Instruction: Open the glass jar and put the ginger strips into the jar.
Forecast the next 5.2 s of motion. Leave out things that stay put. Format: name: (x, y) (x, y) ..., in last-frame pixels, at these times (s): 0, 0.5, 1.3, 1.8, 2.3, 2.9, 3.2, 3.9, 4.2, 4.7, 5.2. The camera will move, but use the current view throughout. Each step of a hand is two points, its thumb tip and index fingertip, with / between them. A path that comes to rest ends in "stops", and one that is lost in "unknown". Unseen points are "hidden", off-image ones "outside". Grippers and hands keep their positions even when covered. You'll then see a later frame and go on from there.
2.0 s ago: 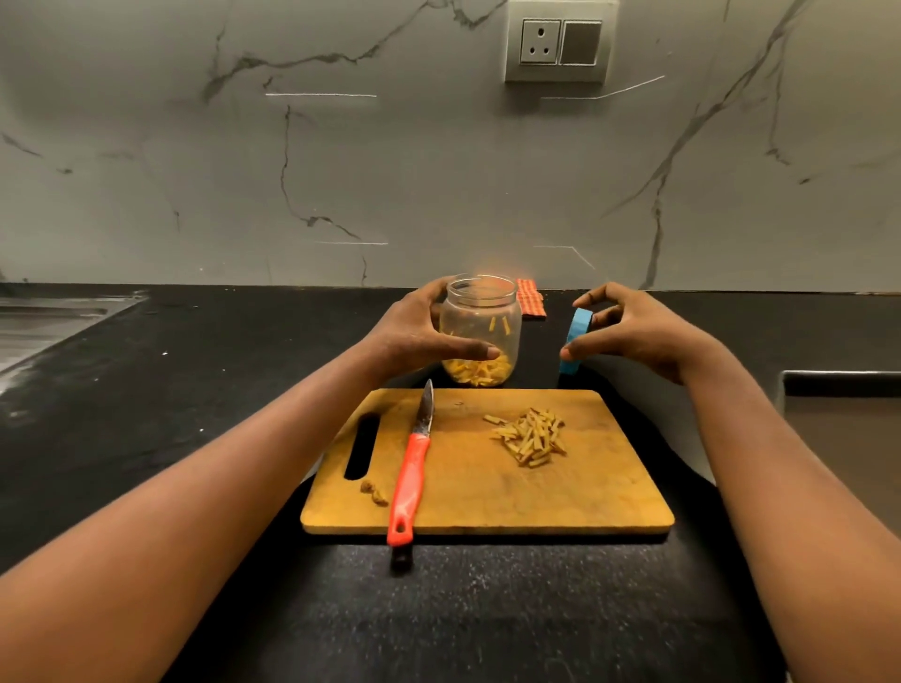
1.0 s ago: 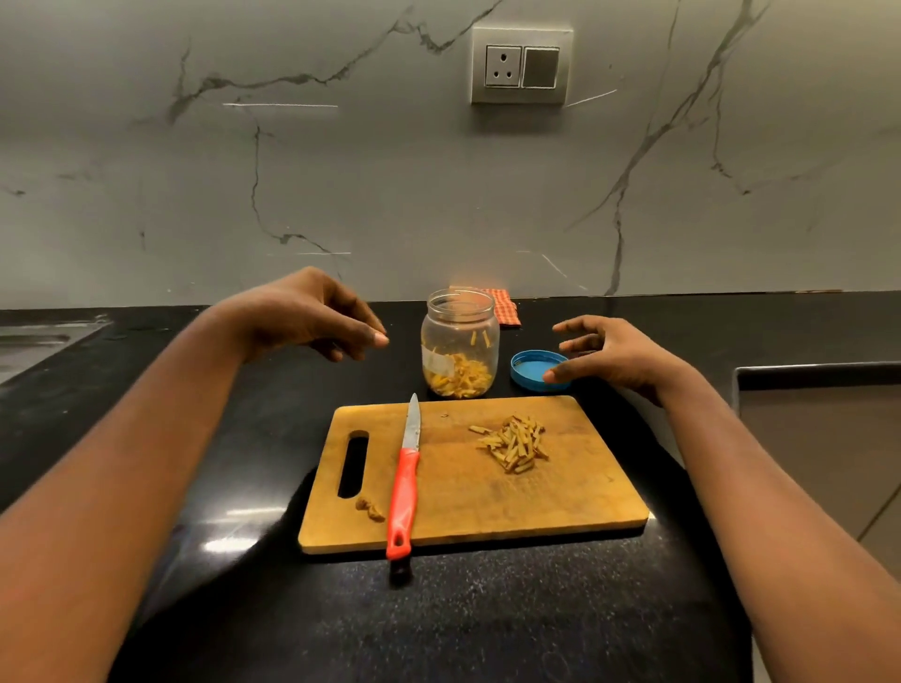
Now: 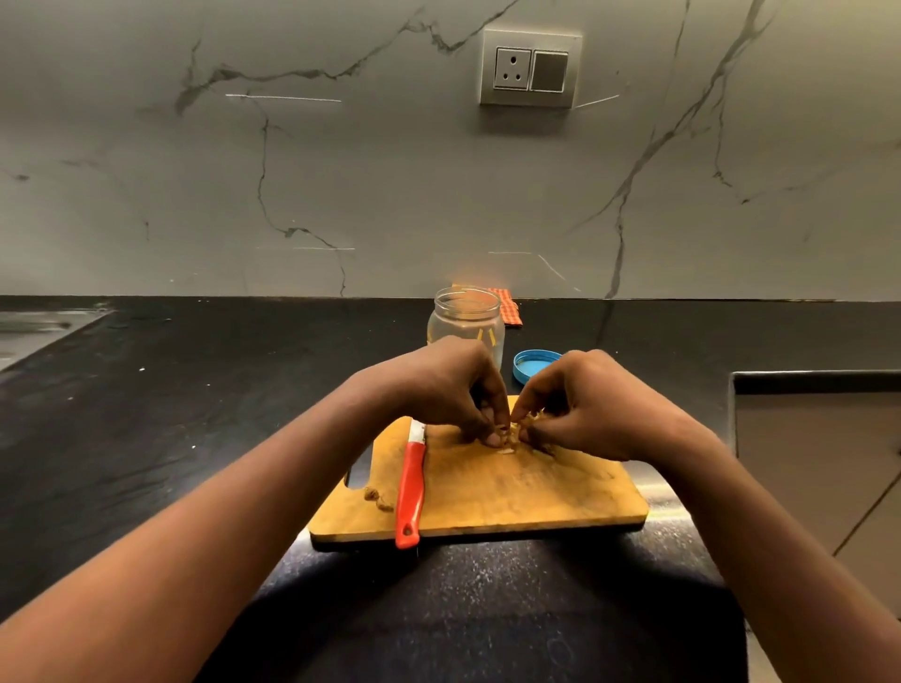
bunch of ginger strips: (514, 434) (513, 401) (463, 291) (465, 366) (465, 366) (509, 436) (506, 435) (506, 394) (493, 314) (473, 286) (467, 371)
left hand: (497, 432)/(511, 421) (484, 396)/(495, 385) (460, 283)/(455, 278) (451, 277)/(453, 271) (482, 273)/(476, 255) (502, 440)/(508, 416) (497, 430)/(503, 415) (489, 395)/(490, 383) (462, 308)/(463, 302) (469, 287)/(470, 278) (457, 271)/(458, 267)
right hand: (524, 429)/(510, 419) (528, 405)/(520, 395) (470, 286)/(462, 278) (466, 281)/(455, 274) (487, 270)/(483, 257) (508, 446)/(497, 416) (511, 440)/(502, 420) (518, 403)/(512, 390) (512, 330)/(508, 321) (482, 287)/(481, 280) (477, 274)/(472, 264)

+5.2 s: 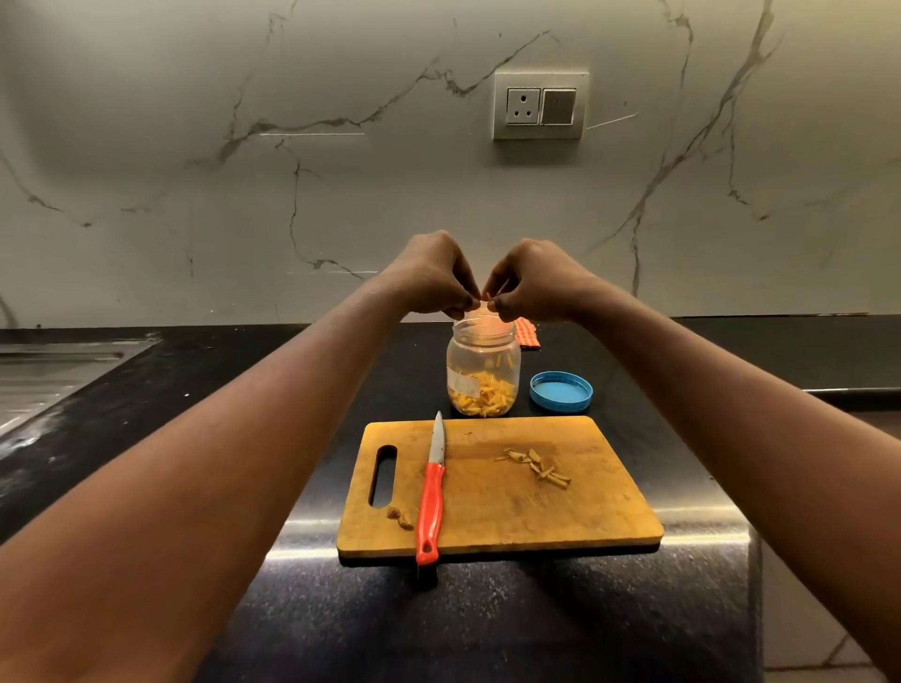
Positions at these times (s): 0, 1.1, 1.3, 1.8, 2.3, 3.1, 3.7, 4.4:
bunch of ginger strips: (484, 394) (484, 394) (528, 460) (526, 453) (528, 451) (490, 301) (485, 321) hidden
left hand: (473, 300)/(474, 295) (505, 448)/(516, 421) (509, 453)/(525, 431) (507, 448)/(526, 434) (511, 447)/(523, 446) (479, 295)/(483, 291) (479, 313)/(478, 302) (517, 428)/(521, 412)
right hand: (492, 302)/(486, 293) (554, 483)/(539, 444) (548, 483)/(532, 453) (535, 458)/(524, 447) (533, 455)/(528, 453) (501, 295)/(500, 295) (494, 313)/(493, 304) (536, 435)/(530, 422)

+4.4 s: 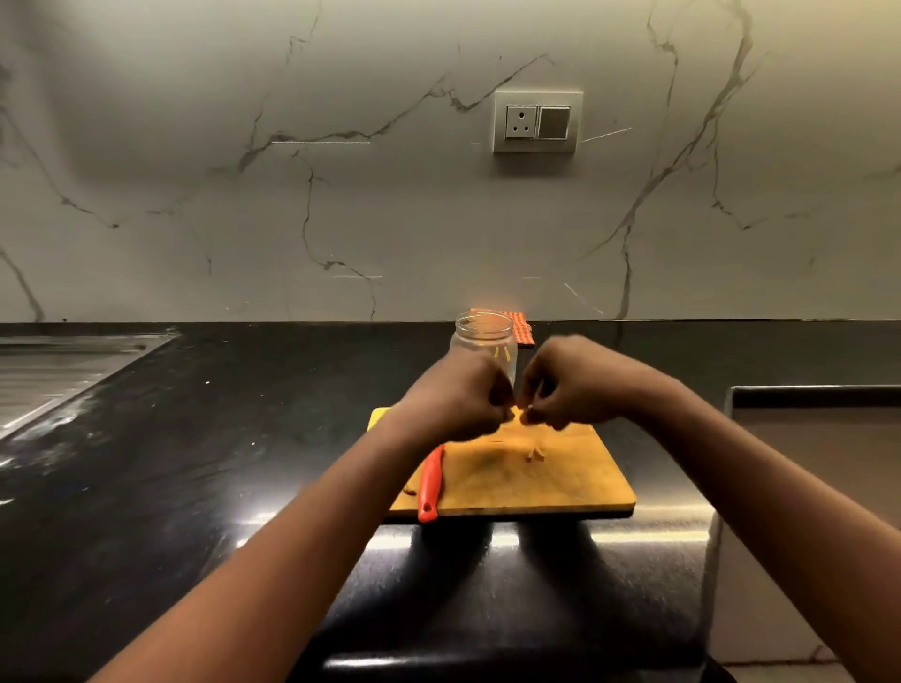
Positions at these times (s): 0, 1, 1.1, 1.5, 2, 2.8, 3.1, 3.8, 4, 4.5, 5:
clear glass jar: (484, 341) (484, 341) (484, 341) (484, 341) (484, 341) (481, 349) stops
blue jar lid: (538, 371) (538, 371) (538, 371) (538, 371) (538, 371) (541, 373) (529, 314) (464, 298) (461, 309) (468, 316) (469, 313)
left hand: (509, 410)/(512, 397) (485, 407)/(502, 392) (477, 365)/(491, 350) (481, 303)/(483, 287) (476, 296)/(480, 281) (503, 372)/(469, 323) stops
right hand: (526, 416)/(520, 405) (519, 433)/(520, 423) (515, 383)/(518, 376) (497, 297)/(497, 294) (491, 307)/(489, 298) (529, 396)/(525, 357) (517, 318)/(539, 294) (470, 304)/(497, 274) (478, 321)/(499, 311) (489, 335)/(481, 320) (471, 315)/(491, 301)

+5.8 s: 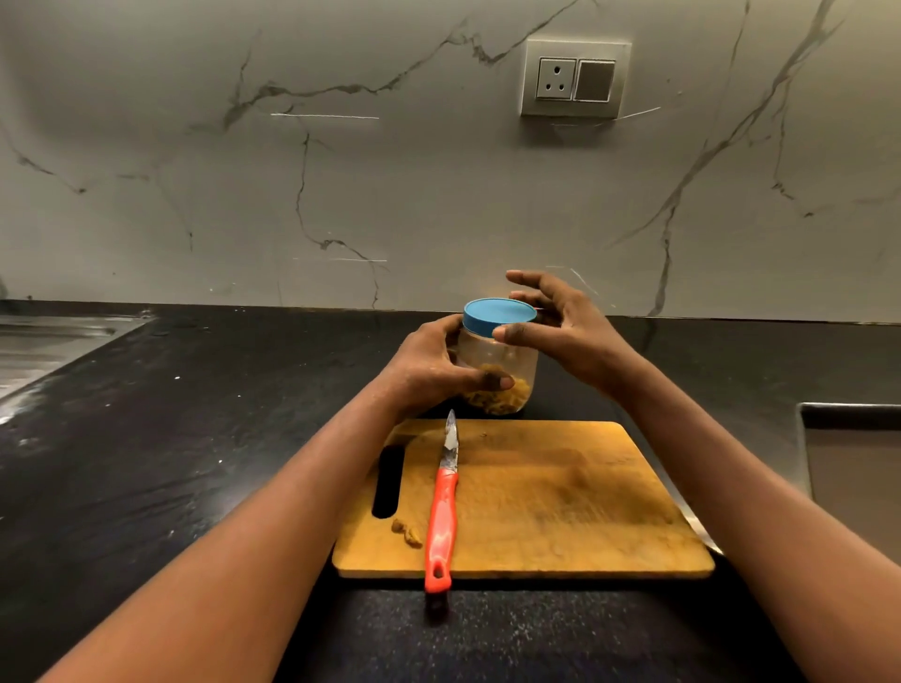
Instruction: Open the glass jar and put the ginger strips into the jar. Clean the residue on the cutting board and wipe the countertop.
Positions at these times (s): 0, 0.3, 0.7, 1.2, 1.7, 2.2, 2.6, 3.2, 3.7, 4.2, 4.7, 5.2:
clear glass jar: (498, 363) (499, 364) (492, 367) (491, 365) (510, 366) (588, 343) (596, 314) (584, 299) stops
blue jar lid: (500, 314) (502, 313) (492, 317) (488, 316) (513, 315) (597, 298) (601, 276) (586, 264) stops
red-handled knife: (445, 500) (445, 500) (445, 500) (445, 500) (445, 500) (445, 500) (445, 500) (445, 500) (445, 500) (445, 500) (484, 486) (519, 473)
wooden cutting board: (518, 496) (518, 496) (518, 496) (518, 496) (518, 496) (518, 496) (518, 496) (518, 496) (518, 496) (518, 496) (505, 505) (536, 497)
bunch of ginger strips: (498, 396) (498, 396) (498, 396) (498, 396) (511, 396) (586, 362) (592, 331) (581, 315) stops
small brown ginger scraps: (405, 532) (405, 532) (405, 532) (405, 532) (405, 532) (405, 532) (405, 532) (405, 532) (405, 532) (405, 532) (405, 532) (458, 526)
left hand: (508, 376)/(482, 319) (514, 374)/(482, 316) (488, 383)/(479, 324) (498, 377)/(471, 316) (522, 374)/(484, 318) (511, 379)/(493, 328) (485, 359)/(473, 338) (477, 346)/(465, 339) (463, 351)/(450, 347) (403, 437)/(385, 420) (397, 459)/(369, 445) (407, 472)/(413, 466)
right hand: (498, 333)/(508, 278) (485, 338)/(503, 294) (497, 347)/(507, 278) (486, 341)/(499, 297) (496, 348)/(515, 295) (572, 319)/(599, 285) (578, 293)/(608, 266) (566, 279)/(594, 258) (571, 250)/(599, 208) (428, 506)/(411, 500) (448, 514)/(458, 495) (540, 524)/(523, 475)

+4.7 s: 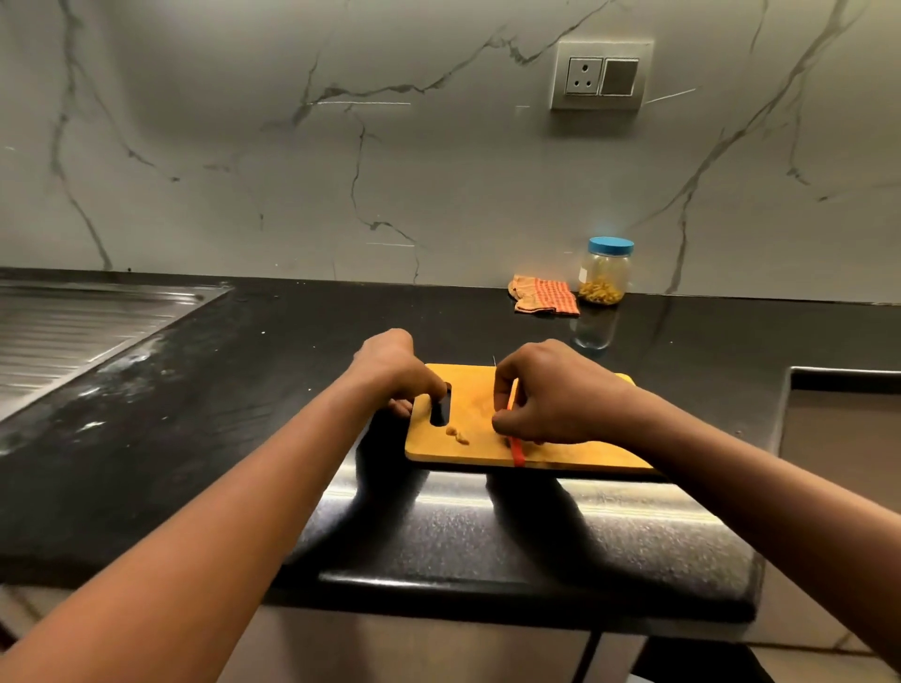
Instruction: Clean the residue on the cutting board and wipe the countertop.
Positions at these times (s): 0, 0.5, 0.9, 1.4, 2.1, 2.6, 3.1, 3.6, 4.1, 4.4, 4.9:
red-handled knife: (511, 415) (540, 403) (725, 373) outside outside outside outside outside outside outside outside
wooden cutting board: (528, 430) (551, 418) (685, 402) outside outside outside outside outside outside outside outside
small brown ginger scraps: (456, 435) (492, 432) (706, 449) outside hidden hidden hidden hidden hidden hidden hidden
left hand: (444, 392)/(422, 380) (455, 394)/(457, 394) (616, 402)/(618, 397) outside outside outside outside/(673, 681) outside/(680, 679) outside outside/(703, 682) outside
right hand: (487, 420)/(493, 409) (554, 424)/(543, 392) (790, 425)/(770, 383) outside outside outside outside outside outside outside outside

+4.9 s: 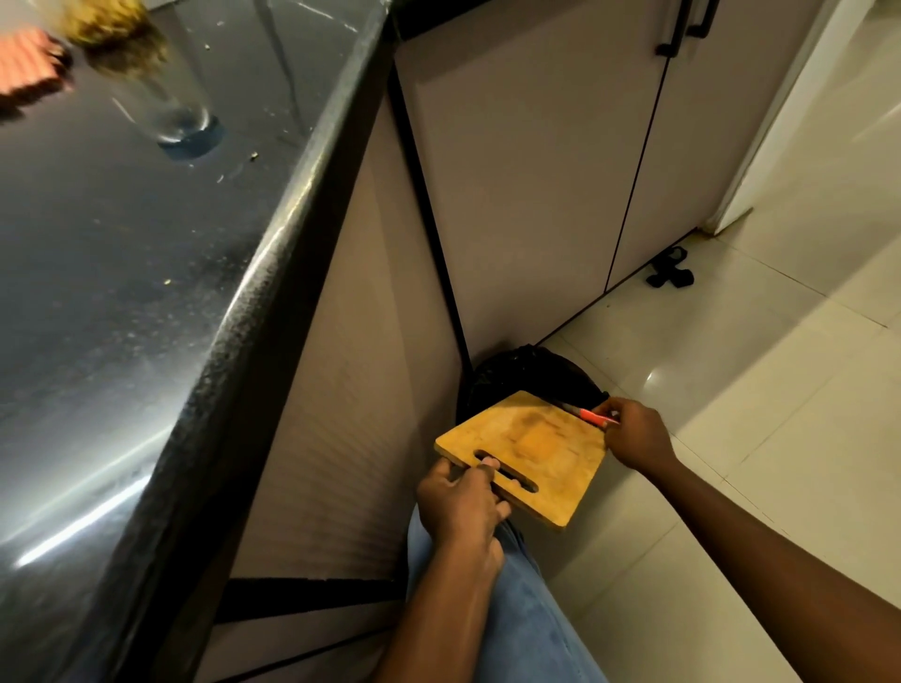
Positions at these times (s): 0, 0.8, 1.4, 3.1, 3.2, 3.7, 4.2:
red-handled knife: (584, 414) (626, 330) outside outside outside outside outside
wooden cutting board: (525, 455) (600, 408) (763, 331) outside outside outside outside
orange checked cloth: (31, 65) (31, 65) (31, 65) (60, 78) (55, 77) outside (281, 26)
left hand: (493, 464)/(487, 450) (544, 461)/(532, 438) (591, 412)/(600, 360) unknown
right hand: (605, 431)/(596, 418) (658, 341)/(667, 335) outside outside outside outside (111, 5)/outside

